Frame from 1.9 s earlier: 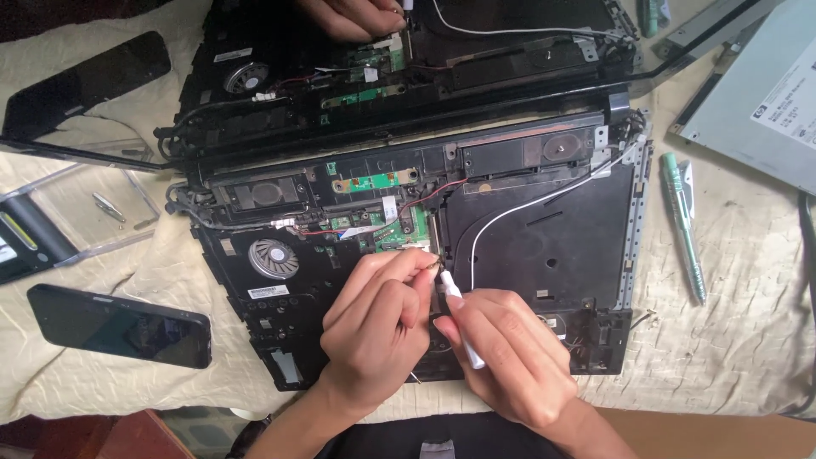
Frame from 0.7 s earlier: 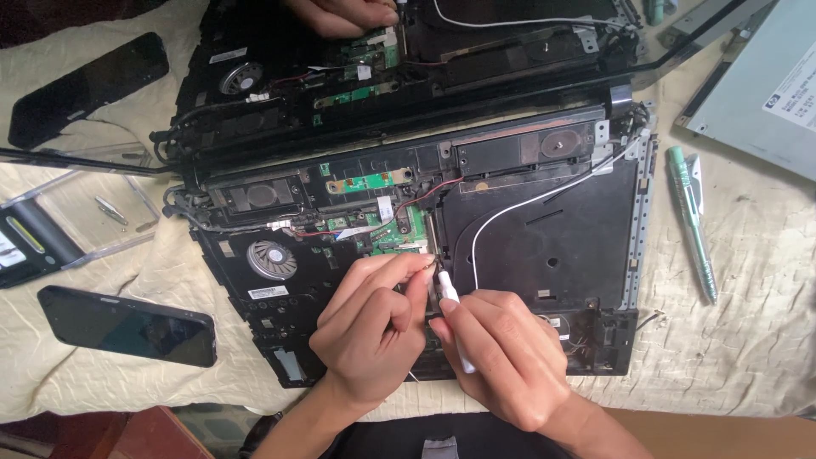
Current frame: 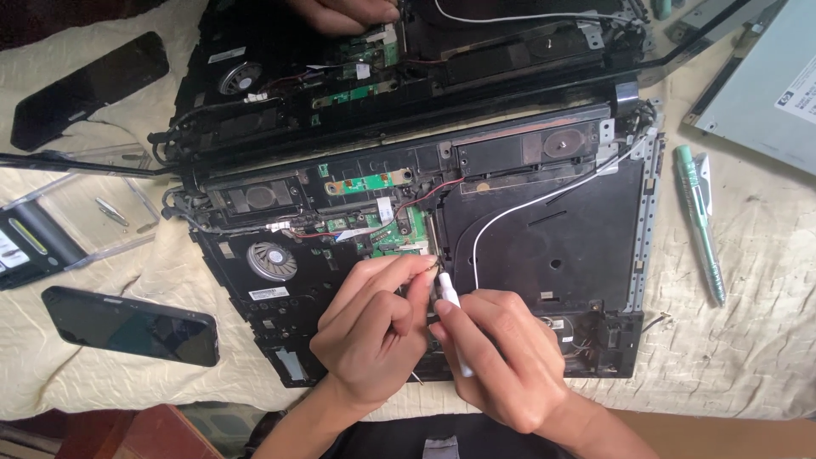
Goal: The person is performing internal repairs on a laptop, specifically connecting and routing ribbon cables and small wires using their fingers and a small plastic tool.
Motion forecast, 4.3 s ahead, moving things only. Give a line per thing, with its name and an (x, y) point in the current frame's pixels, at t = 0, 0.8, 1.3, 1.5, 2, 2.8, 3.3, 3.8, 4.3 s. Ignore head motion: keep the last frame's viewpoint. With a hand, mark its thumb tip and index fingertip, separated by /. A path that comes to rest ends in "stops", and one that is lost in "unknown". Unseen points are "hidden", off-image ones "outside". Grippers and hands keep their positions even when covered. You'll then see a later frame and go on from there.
left hand: (427, 274)/(395, 335) (430, 276)/(395, 338) (430, 281)/(395, 341) (432, 283)/(400, 340) (432, 281)/(401, 339) (437, 279)/(414, 307) (438, 270)/(414, 306) (435, 274)/(421, 317) (432, 268)/(414, 328)
right hand: (443, 328)/(448, 304) (459, 341)/(444, 310) (447, 332)/(449, 307) (447, 329)/(455, 304) (467, 344)/(448, 310) (447, 333)/(449, 306) (447, 330)/(449, 305) (450, 330)/(461, 307) (456, 328)/(464, 305)

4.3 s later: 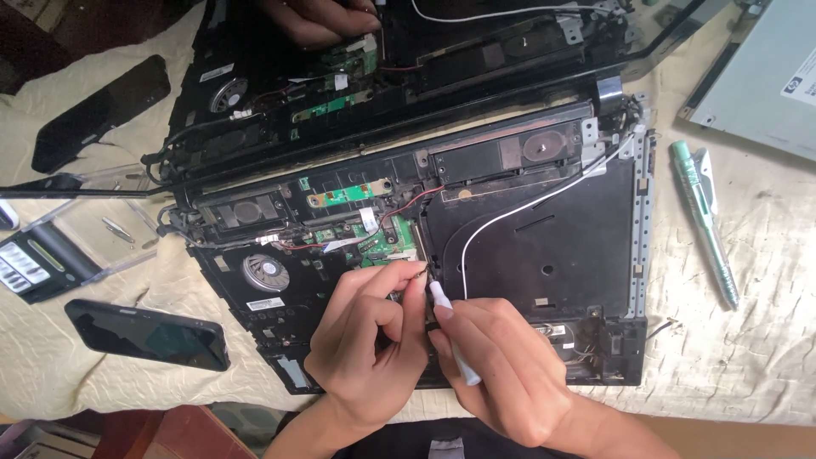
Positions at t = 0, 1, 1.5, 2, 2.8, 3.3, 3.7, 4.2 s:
white precision screwdriver: (450, 328) (444, 330) (442, 328) (444, 329) (450, 327) (440, 330) (434, 334) (432, 337)
small dark metal bit: (422, 272) (422, 273) (421, 271) (421, 272) (420, 271) (413, 266) (405, 265) (396, 263)
left hand: (413, 278)/(395, 339) (411, 280)/(390, 337) (414, 286)/(391, 344) (411, 278)/(392, 334) (408, 275)/(391, 335) (404, 274)/(374, 331) (390, 274)/(363, 330) (385, 269)/(368, 313)
right hand: (439, 338)/(447, 314) (428, 339)/(442, 318) (432, 340)/(440, 315) (431, 339)/(439, 314) (435, 339)/(443, 312) (424, 336)/(433, 313) (421, 340)/(427, 318) (414, 365)/(428, 324)

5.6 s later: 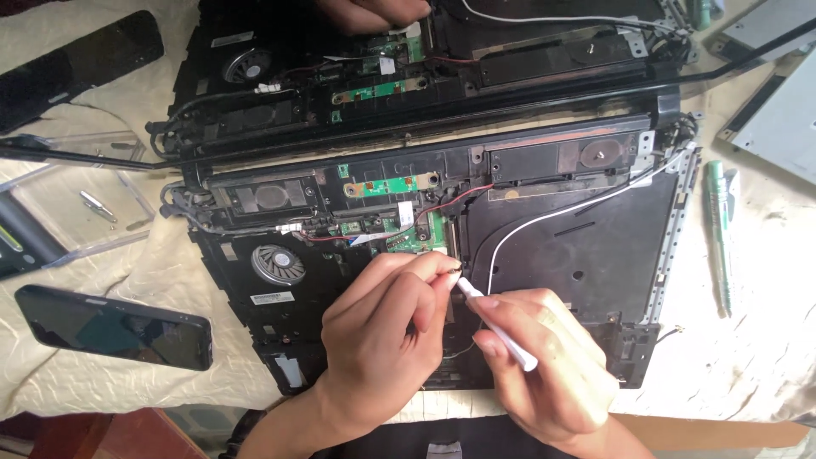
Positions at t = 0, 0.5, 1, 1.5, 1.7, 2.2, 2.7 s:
white precision screwdriver: (495, 324) (472, 331) (466, 323) (479, 303) (479, 298) (440, 287) hidden
left hand: (442, 273)/(414, 327) (442, 273)/(414, 329) (439, 275)/(414, 331) (441, 279)/(412, 330) (430, 274)/(430, 309) (394, 311)/(378, 356) (386, 315)/(392, 339)
right hand: (483, 336)/(487, 301) (453, 350)/(470, 319) (446, 344)/(458, 319) (466, 320)/(464, 294) (464, 311)/(480, 304) (436, 284)/(480, 311) (588, 212)/(572, 202)

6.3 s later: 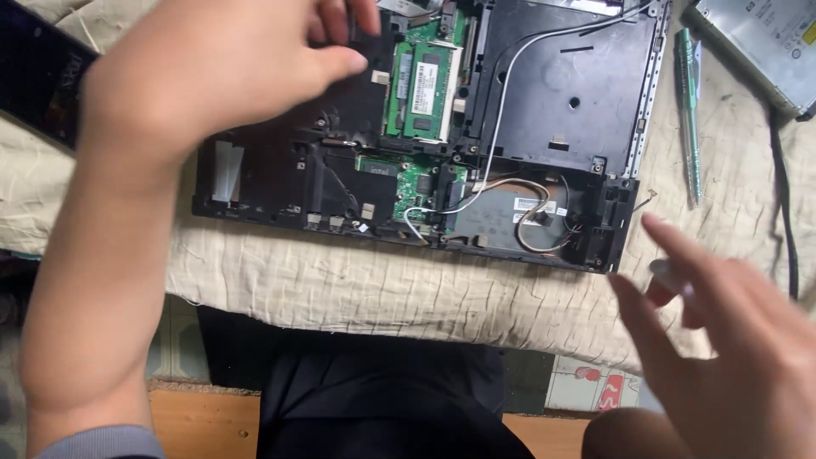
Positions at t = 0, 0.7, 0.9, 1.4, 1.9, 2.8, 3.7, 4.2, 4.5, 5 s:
white precision screwdriver: (667, 275) (557, 40) (461, 8) (397, 79) (435, 63) (418, 96) (439, 79) (435, 88) stops
white ribbon cable with blue tip: (405, 9) outside outside outside outside outside (422, 2) (424, 14) stops
left hand: (361, 55)/(365, 42) (391, 63)/(410, 32) outside outside outside outside outside outside/(386, 11) outside/(401, 8) outside/(381, 6)
right hand: (615, 283)/(640, 223) (546, 28)/(534, 23) (449, 7)/(449, 8) (399, 111)/(400, 70) (445, 77)/(433, 62) (424, 96)/(446, 87) (443, 75)/(458, 77) (433, 86)/(452, 91) (444, 77)/(451, 109) (441, 84)/(458, 133)

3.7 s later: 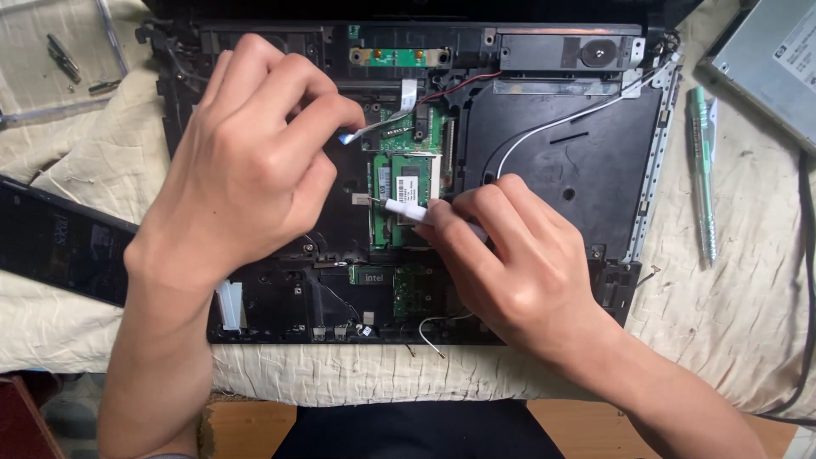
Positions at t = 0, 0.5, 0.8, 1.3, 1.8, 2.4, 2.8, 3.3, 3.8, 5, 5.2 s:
white precision screwdriver: (422, 214) (419, 224) (415, 225) (421, 223) (426, 203) (395, 232) (391, 229) (400, 237) (383, 238) (389, 228) (435, 207)
white ribbon cable with blue tip: (393, 117) (397, 131) (401, 134) (397, 137) (402, 133) stops
left hand: (307, 125)/(343, 117) (349, 117)/(355, 137) (352, 114)/(371, 133) (351, 93)/(349, 138) (348, 91)/(362, 131) (342, 97)/(338, 144) (345, 94)/(340, 142) (354, 89)/(349, 133) (354, 88)/(348, 131) (356, 88)/(346, 131) (352, 92)/(348, 124)
right hand: (425, 208)/(441, 210) (416, 220)/(437, 224) (426, 215)/(438, 240) (424, 221)/(449, 261) (421, 213)/(445, 222) (385, 243)/(408, 246) (380, 233)/(401, 254) (386, 238)/(402, 251) (372, 228)/(389, 267) (382, 230)/(396, 251) (416, 204)/(447, 245)

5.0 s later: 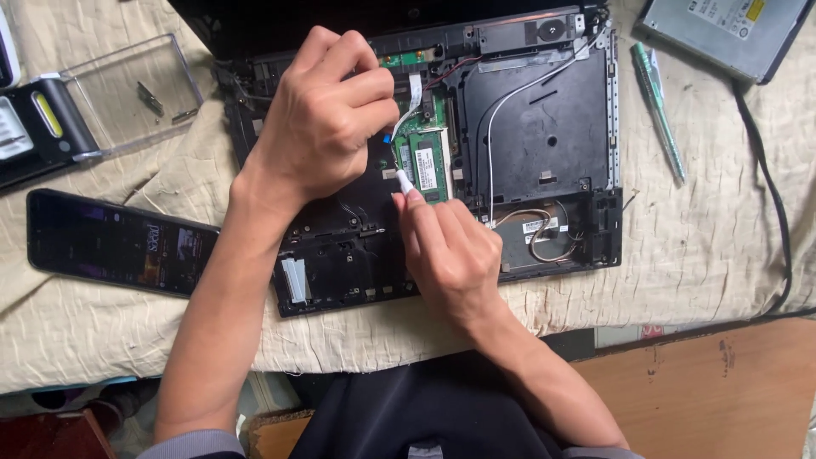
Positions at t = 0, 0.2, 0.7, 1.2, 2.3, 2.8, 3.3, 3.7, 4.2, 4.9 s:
white precision screwdriver: (408, 190) (441, 168) (422, 187) (416, 185) hidden hidden (435, 172) (501, 106) (428, 220) (411, 201)
left hand: (368, 85)/(363, 121) (364, 91)/(364, 116) (358, 95)/(370, 117) (360, 88)/(378, 112) (362, 101)/(369, 112) (370, 90)/(372, 116) (359, 93)/(366, 121) (356, 94)/(368, 120) (359, 86)/(362, 118) (363, 84)/(368, 115)
right hand: (403, 192)/(416, 209) (425, 169)/(455, 197) (429, 203)/(421, 179) (425, 206)/(423, 179) (418, 153)/(408, 143) (436, 152)/(413, 154) (443, 179)/(404, 170) (484, 119)/(460, 104) (425, 237)/(428, 216) (415, 228)/(418, 206)

